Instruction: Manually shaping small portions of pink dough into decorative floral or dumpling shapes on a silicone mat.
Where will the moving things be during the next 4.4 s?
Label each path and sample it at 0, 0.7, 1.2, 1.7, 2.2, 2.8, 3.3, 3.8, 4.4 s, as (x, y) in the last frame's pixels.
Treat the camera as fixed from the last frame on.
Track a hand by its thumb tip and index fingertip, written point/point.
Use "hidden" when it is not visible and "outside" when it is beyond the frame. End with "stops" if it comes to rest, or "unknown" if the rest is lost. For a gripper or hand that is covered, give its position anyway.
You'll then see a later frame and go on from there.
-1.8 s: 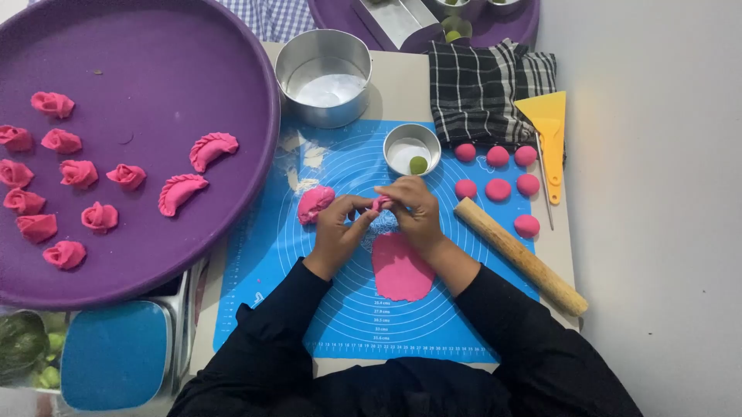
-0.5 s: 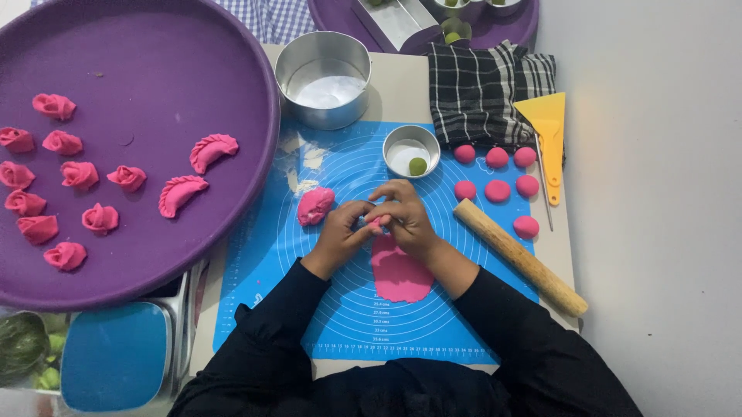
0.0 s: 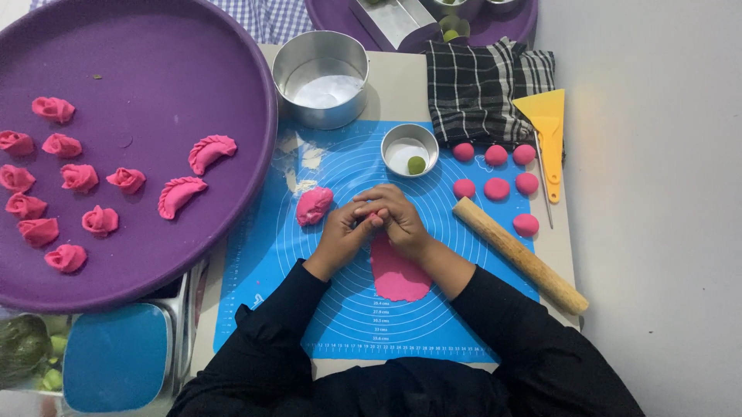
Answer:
small hand-shaped pink dough piece: (379, 214) (370, 215) (376, 223) (375, 216) (370, 211) (368, 208) (379, 210) (367, 207) (352, 196)
left hand: (383, 219)/(382, 219) (368, 207)/(373, 222) (375, 215)/(388, 217) (372, 211)/(381, 216) (374, 207)/(375, 217) (369, 203)/(376, 209) (377, 217)/(387, 194) (371, 206)/(379, 207) (347, 190)/(361, 198)
right hand: (377, 213)/(355, 213) (361, 225)/(354, 199) (366, 229)/(366, 215) (371, 225)/(358, 197) (365, 218)/(356, 197) (364, 215)/(359, 188) (380, 207)/(373, 198) (373, 224)/(358, 197) (365, 211)/(359, 188)

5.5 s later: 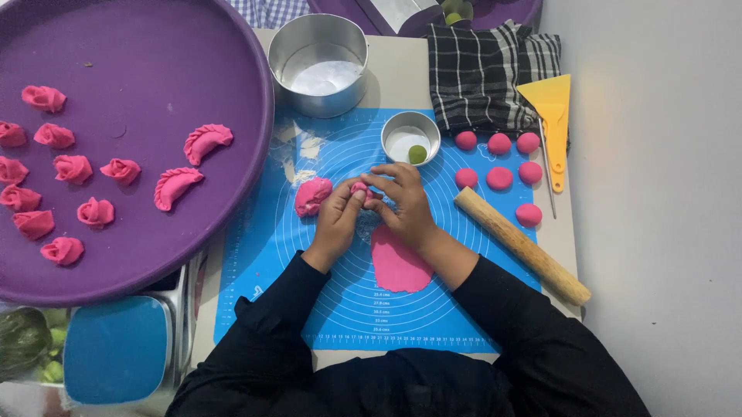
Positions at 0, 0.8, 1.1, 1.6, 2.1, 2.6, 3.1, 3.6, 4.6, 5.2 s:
small hand-shaped pink dough piece: (363, 192) (380, 199) (377, 199) (366, 196) (369, 196) (375, 204) (360, 194) (374, 201) (365, 198) (376, 207)
left hand: (363, 191)/(374, 186) (379, 204)/(389, 193) (379, 202)/(382, 205) (369, 194)/(374, 207) (364, 198)/(376, 209) (379, 211)/(382, 197) (360, 192)/(369, 201) (363, 206)/(383, 201) (364, 194)/(369, 215) (375, 206)/(383, 209)
right hand: (362, 203)/(360, 175) (377, 206)/(372, 195) (384, 205)/(368, 190) (362, 213)/(359, 179) (364, 209)/(358, 178) (379, 207)/(362, 197) (362, 215)/(355, 180) (374, 213)/(363, 196) (357, 220)/(354, 177) (378, 215)/(359, 200)

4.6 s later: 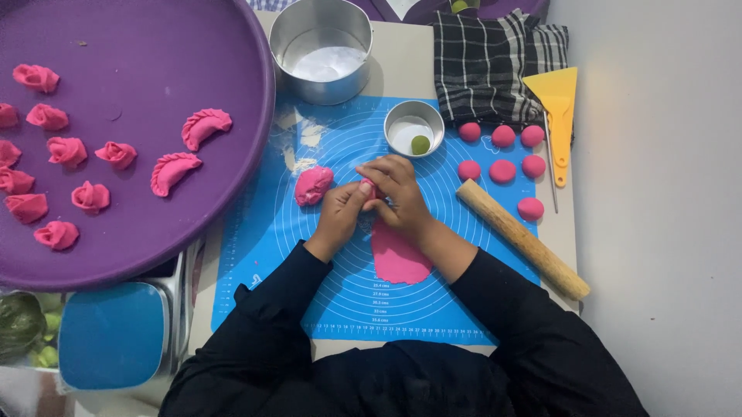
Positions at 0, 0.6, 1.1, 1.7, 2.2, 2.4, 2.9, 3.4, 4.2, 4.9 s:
small hand-shaped pink dough piece: (368, 189) (379, 198) (363, 185) (369, 194) (376, 191) (380, 194) (286, 154) (307, 172) (334, 183) (359, 194)
left hand: (366, 185)/(370, 206) (377, 197)/(386, 200) (367, 183)/(376, 188) (375, 196)/(373, 199) (366, 187)/(381, 196) (372, 191)/(387, 197) (283, 148)/(290, 145) (296, 167)/(310, 164) (335, 168)/(332, 178) (376, 210)/(368, 184)
right hand: (359, 211)/(357, 168) (381, 206)/(361, 191) (361, 200)/(357, 167) (375, 218)/(352, 178) (374, 209)/(364, 175) (381, 206)/(363, 180) (410, 167)/(409, 137) (329, 182)/(317, 153) (342, 185)/(336, 178) (387, 221)/(385, 214)

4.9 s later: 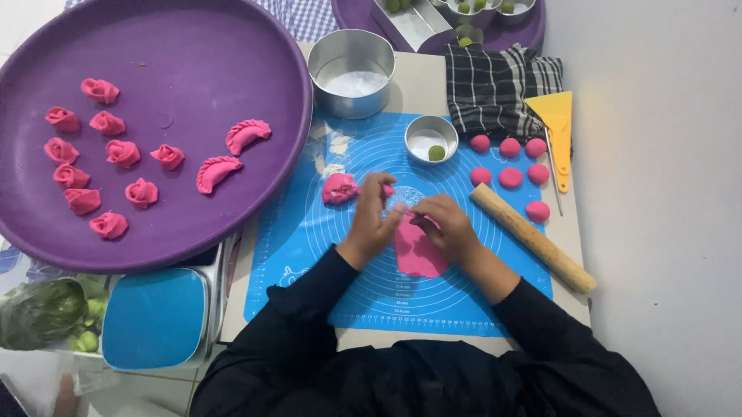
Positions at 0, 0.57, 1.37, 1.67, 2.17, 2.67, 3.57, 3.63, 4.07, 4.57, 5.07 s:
small hand-shaped pink dough piece: (387, 190) (414, 208) (417, 212) (416, 213) (367, 193) (368, 189) (419, 219) (422, 217) (420, 219) (428, 222) (427, 221)
tiny pink dough scrap: hidden hidden hidden hidden (411, 198) (393, 192) (363, 182) stops
left hand: (403, 204)/(395, 182) (419, 210)/(423, 195) (420, 212)/(428, 193) (415, 217)/(422, 187) (361, 188)/(375, 183) (380, 191)/(372, 170) (413, 207)/(428, 211) (416, 208)/(429, 207) (414, 215)/(416, 205) (412, 220)/(414, 185) (430, 223)/(432, 205)
right hand: (411, 217)/(409, 210) (416, 213)/(418, 202) (420, 211)/(419, 206) (420, 213)/(416, 208) (404, 200)/(410, 186) (346, 178)/(347, 172) (420, 223)/(423, 205) (420, 223)/(424, 205) (419, 233)/(419, 205) (428, 220)/(424, 211) (428, 223)/(416, 214)

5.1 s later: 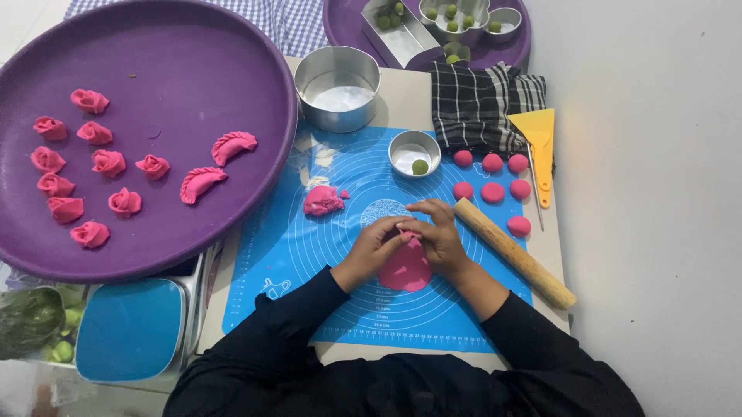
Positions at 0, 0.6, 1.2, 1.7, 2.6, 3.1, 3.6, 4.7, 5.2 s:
small hand-shaped pink dough piece: (408, 234) (404, 238) (413, 237) (406, 234) (413, 241) (402, 240) (415, 248) (413, 253) (409, 248)
left hand: (411, 236)/(414, 218) (407, 233)/(409, 242) (410, 238)/(416, 230) (407, 229)/(412, 234) (414, 243)/(414, 247) (406, 234)/(405, 251) (408, 255)/(423, 250) (412, 261)/(428, 262) (414, 250)/(419, 254)
right hand: (408, 237)/(397, 227) (389, 255)/(393, 213) (407, 244)/(401, 228) (412, 252)/(391, 214) (414, 249)/(397, 228) (387, 259)/(386, 220) (412, 256)/(400, 234) (406, 262)/(401, 242) (401, 255)/(395, 232)

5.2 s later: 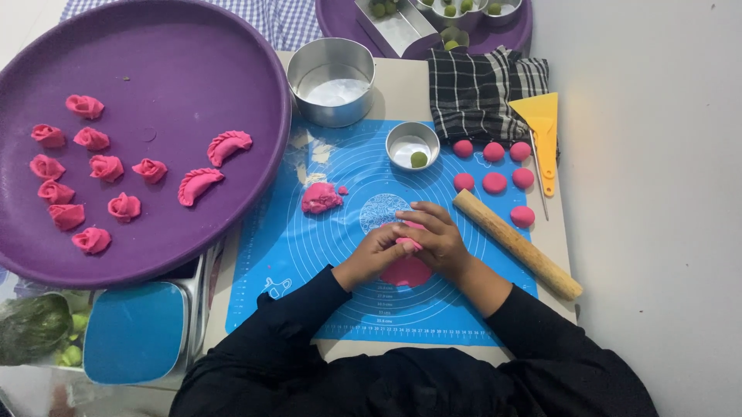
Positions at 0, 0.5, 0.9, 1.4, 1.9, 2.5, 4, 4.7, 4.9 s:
small hand-shaped pink dough piece: (408, 242) (403, 236) (411, 235) (404, 234) (407, 240) (413, 243) (400, 228) (402, 231) (396, 226)
left hand: (413, 244)/(419, 249) (406, 233)/(411, 241) (402, 236)/(420, 244) (408, 238)/(410, 243) (407, 239)/(413, 254) (413, 244)/(426, 242) (405, 229)/(404, 236) (405, 239)/(414, 240) (404, 230)/(411, 231)
right hand: (400, 250)/(394, 227) (399, 255)/(396, 216) (407, 240)/(401, 225) (415, 258)/(392, 213) (394, 252)/(392, 223) (417, 257)/(393, 229) (403, 243)/(396, 213) (396, 242)/(392, 221) (391, 244)/(391, 215)

